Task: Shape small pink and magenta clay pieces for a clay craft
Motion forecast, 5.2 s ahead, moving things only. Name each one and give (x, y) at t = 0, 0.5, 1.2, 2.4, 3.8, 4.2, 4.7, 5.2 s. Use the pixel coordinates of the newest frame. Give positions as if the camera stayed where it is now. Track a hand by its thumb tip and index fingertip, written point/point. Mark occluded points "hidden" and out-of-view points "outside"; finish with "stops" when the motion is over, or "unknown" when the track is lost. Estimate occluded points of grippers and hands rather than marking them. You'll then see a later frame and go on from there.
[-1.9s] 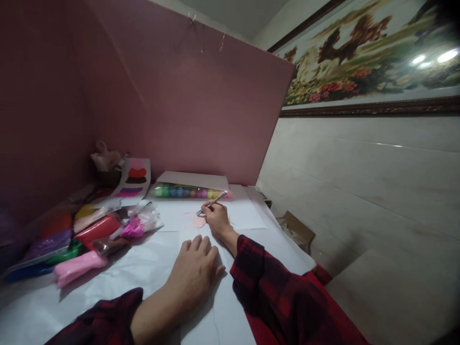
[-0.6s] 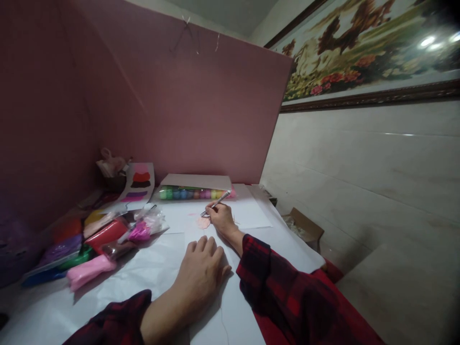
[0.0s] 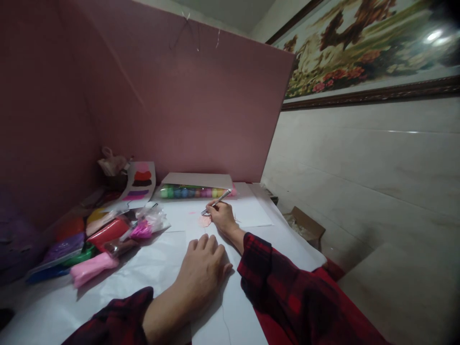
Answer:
metal clay sculpting tool: (216, 201) (217, 201) (218, 200) (217, 200) (234, 215) (238, 206) (225, 227) (234, 229)
left hand: (226, 261)/(222, 256) (227, 262)/(222, 258) (226, 262)/(223, 257) (227, 262)/(223, 257) (230, 277)/(224, 260) (229, 274)/(224, 260) (228, 269)/(224, 259) (227, 267)/(225, 260)
right hand: (208, 205)/(206, 208) (208, 205)/(206, 208) (209, 205)/(206, 207) (208, 205)/(206, 207) (220, 218)/(220, 225) (229, 213)/(227, 216) (235, 236)/(233, 240) (241, 237)/(240, 237)

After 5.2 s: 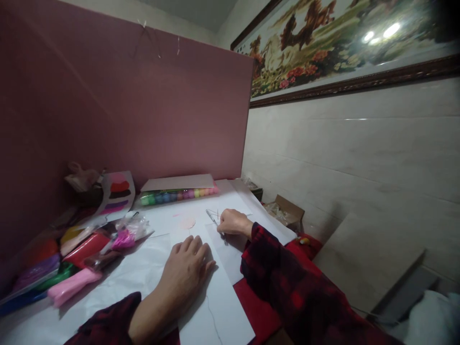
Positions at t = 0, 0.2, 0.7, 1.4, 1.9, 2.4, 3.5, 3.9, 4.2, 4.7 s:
left hand: (210, 259)/(209, 254) (210, 260)/(208, 253) (210, 260)/(208, 255) (210, 259)/(208, 254) (210, 259)/(209, 255) (210, 259)/(208, 256) (210, 259)/(209, 255) (211, 258)/(209, 255) (211, 261)/(210, 254) (136, 229)/(118, 229)
right hand: (223, 231)/(222, 231) (224, 230)/(222, 230) (224, 226)/(223, 226) (224, 215)/(224, 214) (220, 214)/(223, 214) (227, 214)/(223, 212) (227, 214)/(224, 211) (228, 212)/(224, 210) (222, 204)/(220, 206) (205, 210)/(209, 217)

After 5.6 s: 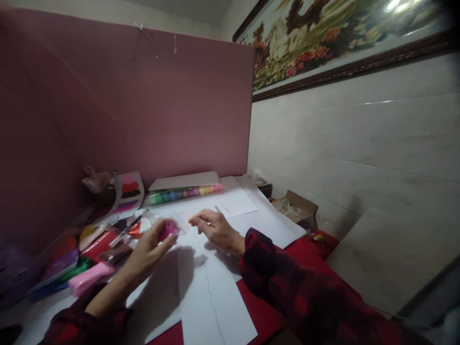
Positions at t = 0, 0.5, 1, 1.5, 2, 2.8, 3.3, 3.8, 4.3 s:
magenta clay in clear plastic bag: (158, 235) (175, 237) (174, 237) (175, 238) (174, 239) (169, 239) stops
right hand: (195, 220)/(192, 226) (192, 231)/(187, 239) (189, 235)/(188, 243) (190, 237)/(189, 245) (188, 236)/(189, 242) (189, 233)/(190, 241) (189, 237)/(190, 243) stops

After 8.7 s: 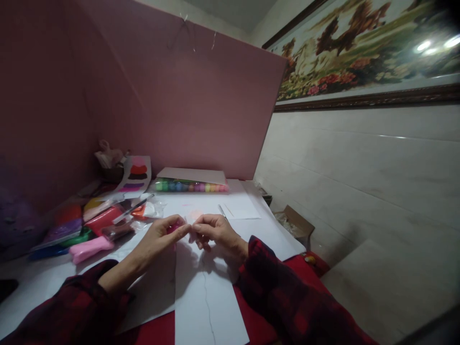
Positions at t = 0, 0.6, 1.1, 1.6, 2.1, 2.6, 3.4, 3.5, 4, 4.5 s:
magenta clay in clear plastic bag: (175, 229) (173, 227) (174, 226) (174, 226) (174, 226) (182, 231) (193, 241) (193, 241) stops
left hand: (190, 227)/(184, 237) (190, 225)/(181, 234) (191, 225)/(182, 233) (190, 225)/(181, 234) (190, 225)/(181, 234) (184, 219)/(181, 217) (195, 227)/(194, 233) (193, 226)/(193, 234) stops

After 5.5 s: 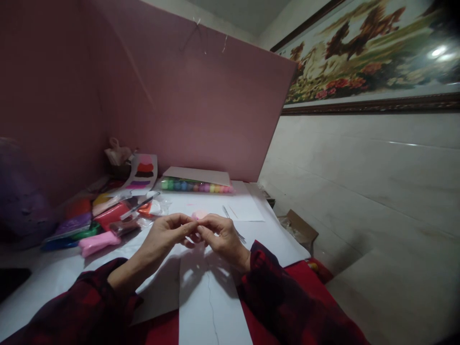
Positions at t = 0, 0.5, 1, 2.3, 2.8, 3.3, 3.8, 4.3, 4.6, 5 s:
magenta clay in clear plastic bag: (195, 224) (194, 221) (194, 219) (194, 217) (198, 216) (198, 213) (188, 217) (196, 217) (195, 214) (189, 214)
left hand: (201, 223)/(199, 228) (202, 223)/(199, 229) (202, 229)/(197, 233) (197, 228)/(193, 238) (194, 229)/(192, 236) (198, 228)/(192, 236) (195, 232)/(192, 241) (192, 232)/(188, 242) (190, 230)/(187, 241) (194, 231)/(190, 244)
right hand: (198, 229)/(192, 229) (198, 228)/(191, 229) (196, 230)/(190, 231) (199, 228)/(195, 231) (206, 223)/(203, 226) (201, 227)/(196, 230) (200, 232)/(196, 234) (201, 232)/(198, 233) (208, 228)/(202, 227) (198, 233)/(186, 221)

